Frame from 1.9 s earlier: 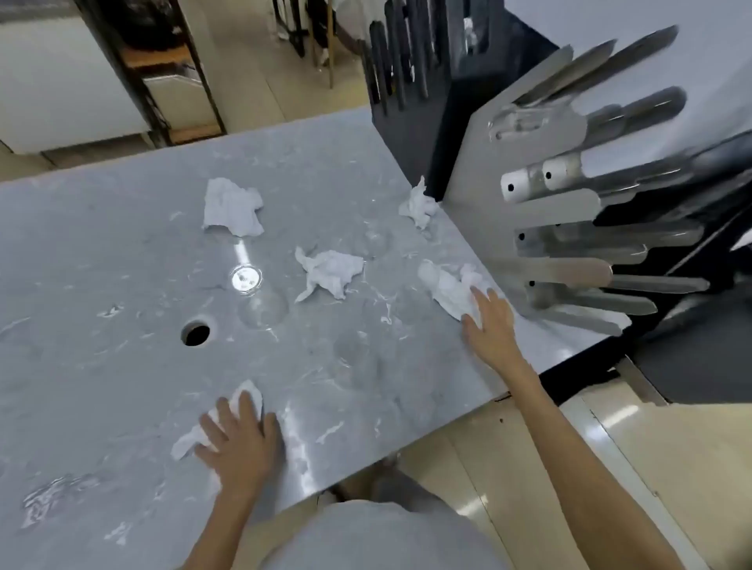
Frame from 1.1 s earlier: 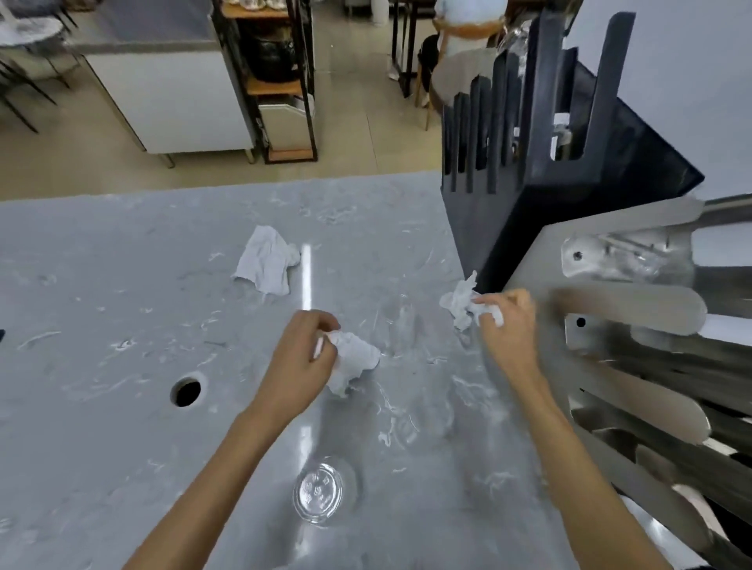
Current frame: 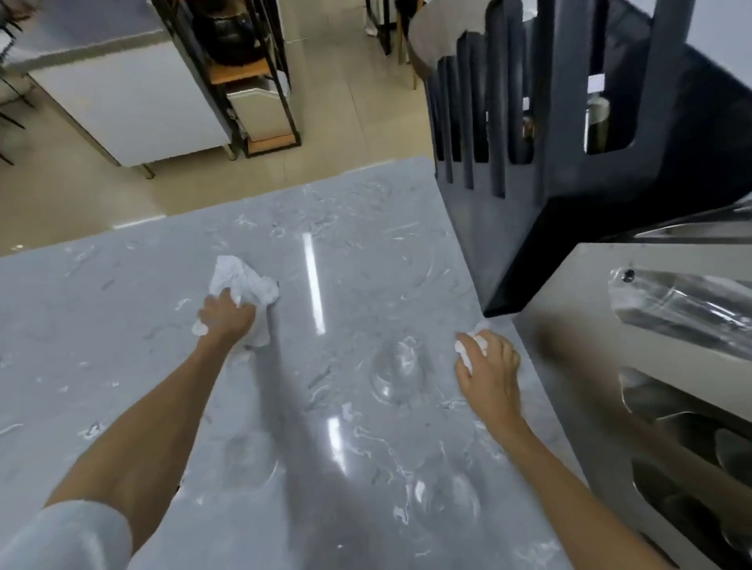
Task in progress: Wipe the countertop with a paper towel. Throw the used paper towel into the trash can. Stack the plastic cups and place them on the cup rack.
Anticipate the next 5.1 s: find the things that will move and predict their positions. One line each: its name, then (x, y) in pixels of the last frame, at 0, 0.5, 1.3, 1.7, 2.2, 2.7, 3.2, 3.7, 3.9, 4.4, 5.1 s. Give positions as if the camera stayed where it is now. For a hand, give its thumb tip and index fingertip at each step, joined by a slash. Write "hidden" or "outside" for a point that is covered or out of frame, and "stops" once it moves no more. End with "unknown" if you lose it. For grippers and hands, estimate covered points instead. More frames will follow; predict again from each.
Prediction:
crumpled white paper towel: (243, 294) (277, 342) outside outside outside outside outside outside outside hidden hidden
left hand: (246, 305)/(226, 296) (266, 351)/(265, 346) outside outside outside unknown
right hand: (463, 363)/(463, 339) (475, 358)/(475, 356) outside outside unknown

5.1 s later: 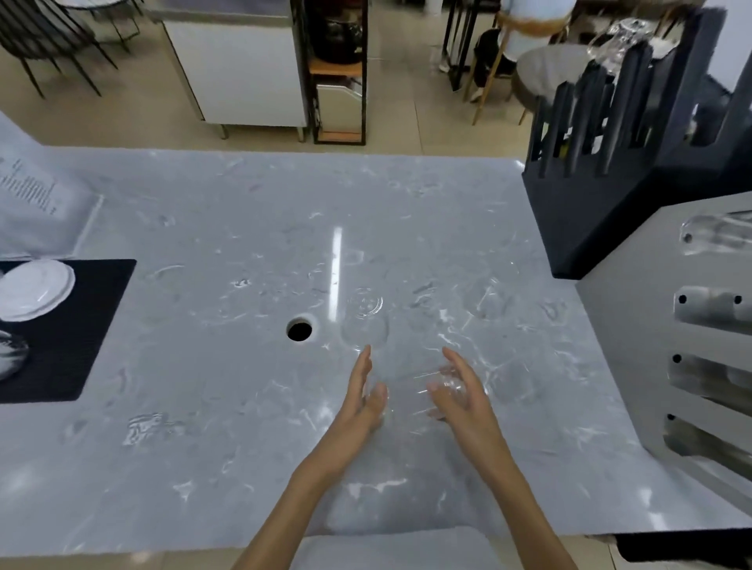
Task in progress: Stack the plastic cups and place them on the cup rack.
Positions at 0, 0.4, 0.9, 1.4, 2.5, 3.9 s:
clear plastic cup: (428, 394) (307, 345) (397, 331) (407, 353) (388, 342) (696, 412)
clear plastic cup: (364, 322) (295, 360) (301, 371) (386, 356) (373, 348) (653, 395)
clear plastic cup: (488, 299) (488, 299) (488, 299) (488, 299) hidden (681, 423)
left hand: (388, 384)/(374, 344) (240, 339)/(234, 319) (249, 355)/(245, 346) (373, 333)/(368, 323) (354, 318)/(352, 312) outside/(730, 322)
right hand: (430, 384)/(441, 348) (305, 324)/(289, 307) (401, 317)/(407, 292) (448, 339)/(441, 313) (462, 274)/(489, 241) (749, 472)/outside

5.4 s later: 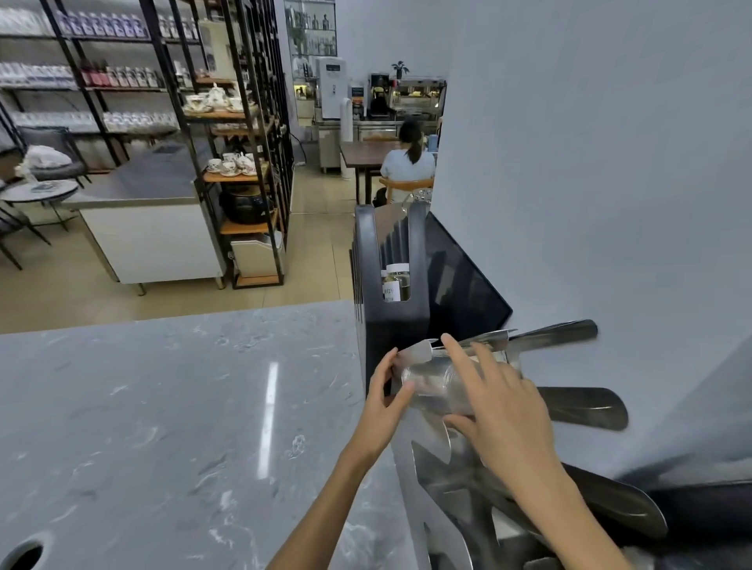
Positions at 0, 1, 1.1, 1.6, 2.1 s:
left hand: (415, 380)/(397, 349) (402, 373)/(397, 360) stops
right hand: (435, 409)/(449, 328) (450, 406)/(461, 341) stops

